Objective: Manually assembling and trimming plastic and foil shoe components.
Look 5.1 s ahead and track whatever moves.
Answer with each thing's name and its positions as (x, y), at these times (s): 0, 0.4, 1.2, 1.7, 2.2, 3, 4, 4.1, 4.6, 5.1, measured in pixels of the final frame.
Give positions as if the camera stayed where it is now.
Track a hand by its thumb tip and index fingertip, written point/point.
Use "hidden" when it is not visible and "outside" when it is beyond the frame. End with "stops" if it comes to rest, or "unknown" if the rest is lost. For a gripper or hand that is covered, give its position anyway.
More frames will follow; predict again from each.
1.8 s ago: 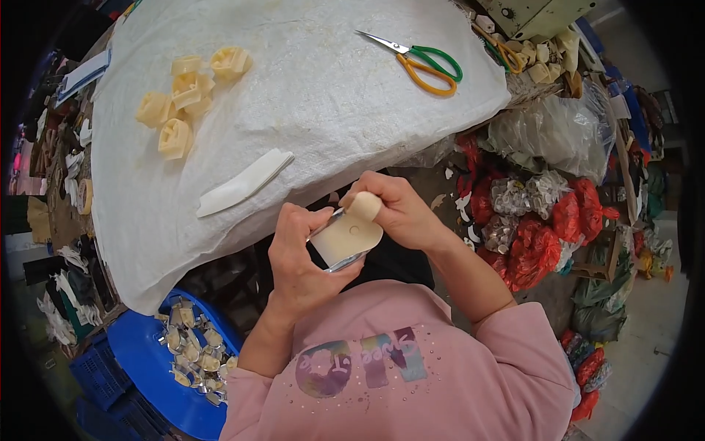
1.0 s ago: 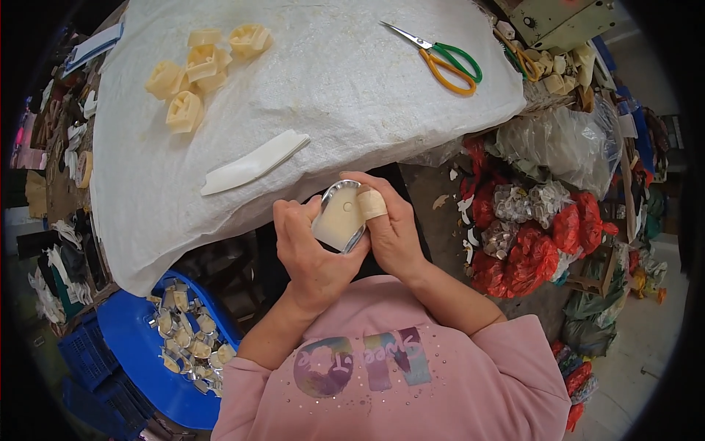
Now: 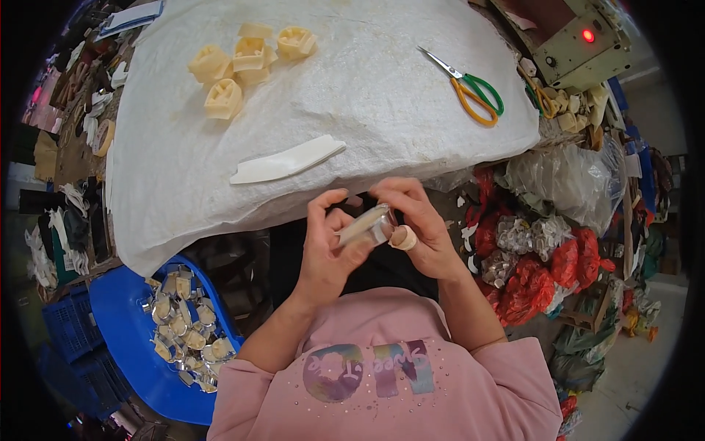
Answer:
cream plastic heel wrapped in silver foil: (367, 227) (386, 228) (384, 249) (371, 238) (374, 246) (351, 241) hidden hidden hidden hidden
stack of white curved strips: (287, 162) (287, 162) (287, 162) (287, 162) (287, 162) (287, 162) (287, 162) (287, 162) (269, 168) (267, 170)
left hand: (369, 242)/(344, 195) (368, 252)/(351, 208) (380, 259)/(379, 253) (354, 249)/(361, 247) (359, 251)/(363, 255) (330, 252)/(330, 250) (198, 339)/(196, 338) (191, 317)/(188, 317) (246, 234)/(244, 225) (269, 221)/(269, 214)
right hand: (385, 226)/(375, 193) (393, 197)/(376, 194) (380, 216)/(361, 222) (392, 255)/(377, 227) (389, 263)/(384, 244) (364, 246)/(354, 232) (327, 166)/(300, 148) (308, 167)/(282, 150) (290, 174)/(287, 171) (290, 174)/(289, 169)

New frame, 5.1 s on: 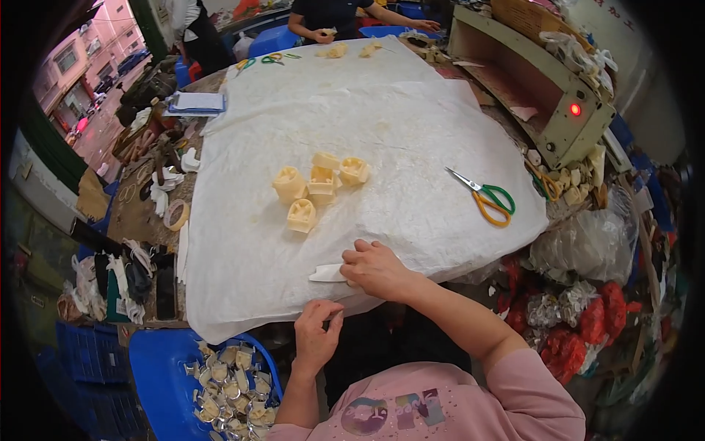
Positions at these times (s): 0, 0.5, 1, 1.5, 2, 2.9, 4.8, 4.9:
left hand: (339, 314)/(340, 309) (339, 308)/(340, 304) (329, 307)/(329, 299) (333, 306)/(335, 293) (322, 291)/(328, 276) (323, 291)/(326, 276) (393, 274)/(371, 246) (403, 270)/(375, 239)
right hand: (355, 279)/(354, 275) (354, 271)/(352, 268) (360, 267)/(359, 266) (364, 279)/(359, 276) (356, 275)/(353, 271) (360, 270)/(353, 266) (416, 238)/(414, 229) (397, 252)/(395, 243)

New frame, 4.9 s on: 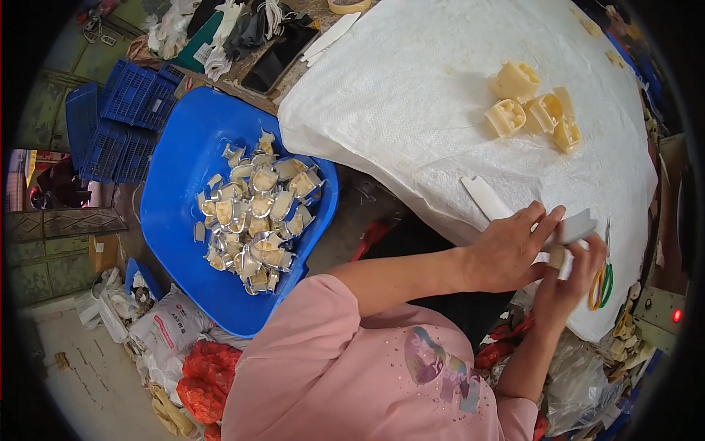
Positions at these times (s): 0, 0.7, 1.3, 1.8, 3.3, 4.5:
white-backed silver foil strip: (571, 230) (498, 161) (479, 161) (531, 214) (524, 226) (569, 188)
cream plastic heel block: (568, 132) (567, 134) (604, 155) (575, 212) (575, 212) (567, 213)
cream plastic heel block: hidden (556, 141) (594, 160) (570, 217) stops
left hand: (544, 266)/(557, 217) (499, 155)/(513, 153) (480, 155)/(494, 151) (523, 218)/(534, 185) (518, 220)/(525, 194) (554, 167)/(563, 167)
right hand: (558, 248)/(566, 240) (561, 161)/(572, 130) (601, 163)/(606, 161) (553, 256)/(576, 245) (616, 325)/(618, 315) (564, 236)/(572, 212)

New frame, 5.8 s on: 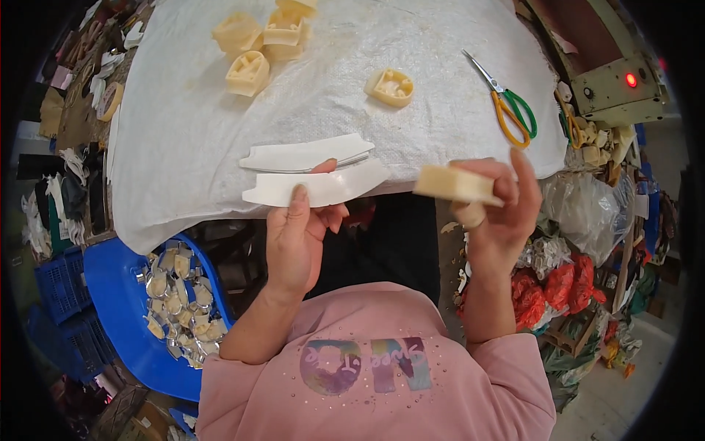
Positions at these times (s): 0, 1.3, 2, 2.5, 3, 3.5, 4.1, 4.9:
white-backed silver foil strip: (316, 187) (313, 194) (349, 215) (340, 227) (345, 251) (356, 230) (370, 214) (390, 192)
cream plastic heel block: (455, 184) (364, 207) (360, 209) (356, 214) (359, 229) (367, 222) (371, 244) (355, 214)
left hand: (298, 186)/(327, 164) (306, 209)/(329, 178) (330, 214)/(338, 201) (324, 215)/(346, 189) (352, 237)/(371, 213) (357, 248)/(353, 226) (369, 238)/(350, 233) (358, 231)/(350, 233)
right hand: (450, 200)/(493, 149) (374, 212)/(376, 193) (381, 229)/(371, 218) (380, 227)/(362, 214) (376, 246)/(363, 236) (386, 235)/(372, 224) (386, 249)/(367, 238) (405, 229)/(410, 202)

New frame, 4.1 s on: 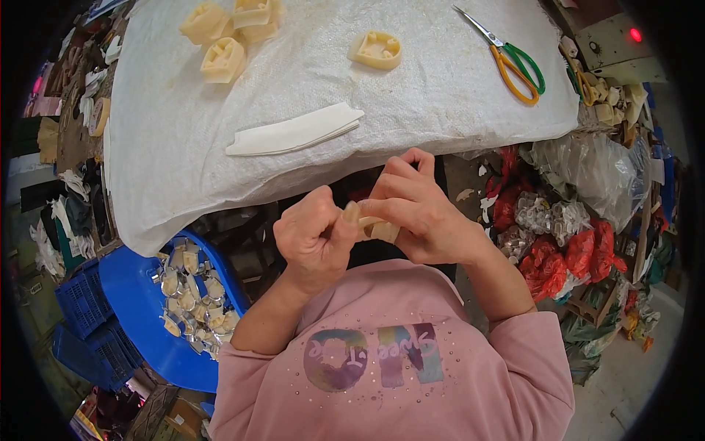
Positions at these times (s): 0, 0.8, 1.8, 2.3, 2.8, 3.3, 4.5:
white-backed silver foil strip: (362, 189) (381, 163) (392, 189) (394, 201) (384, 193) (400, 189) (383, 180)
cream plastic heel block: (367, 222) (341, 192) (373, 191) (383, 209) (374, 195) (389, 206) (382, 211)
left hand: (362, 216)/(344, 212) (348, 210)/(335, 213) (363, 214)/(367, 216) (372, 222)/(369, 230) (368, 206)/(356, 200) (386, 203)/(375, 195) (363, 193)/(386, 154)
right hand: (388, 225)/(363, 215) (404, 202)/(407, 172) (419, 203)/(390, 181) (390, 219)/(368, 166) (404, 203)/(397, 170) (399, 194)/(399, 181) (389, 237)/(401, 167)

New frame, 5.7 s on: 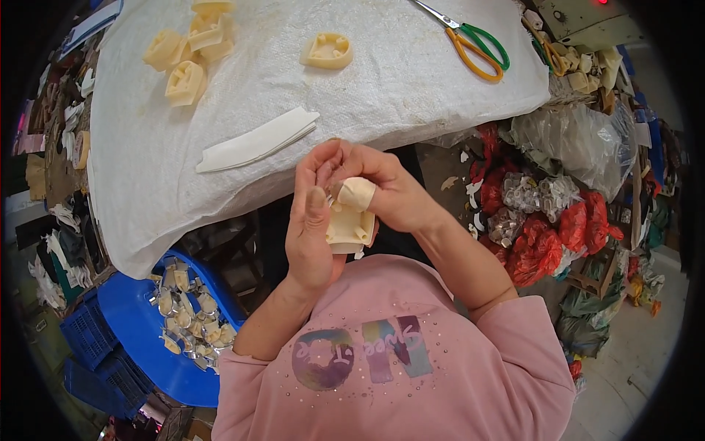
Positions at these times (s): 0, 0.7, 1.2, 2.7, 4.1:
white-backed silver foil strip: (334, 196) (310, 164) (307, 160) (328, 153) (337, 165)
cream plastic heel block: (349, 222) (320, 195) (319, 190) (336, 186) (357, 178)
left hand: (300, 182)/(333, 142) (272, 176)/(309, 154) (273, 170)/(306, 142) (354, 190)/(320, 168) (329, 215)/(305, 171)
right hand: (338, 190)/(328, 189) (352, 181)/(315, 152) (338, 188)/(321, 155) (348, 162)/(335, 150) (370, 139)/(347, 142)

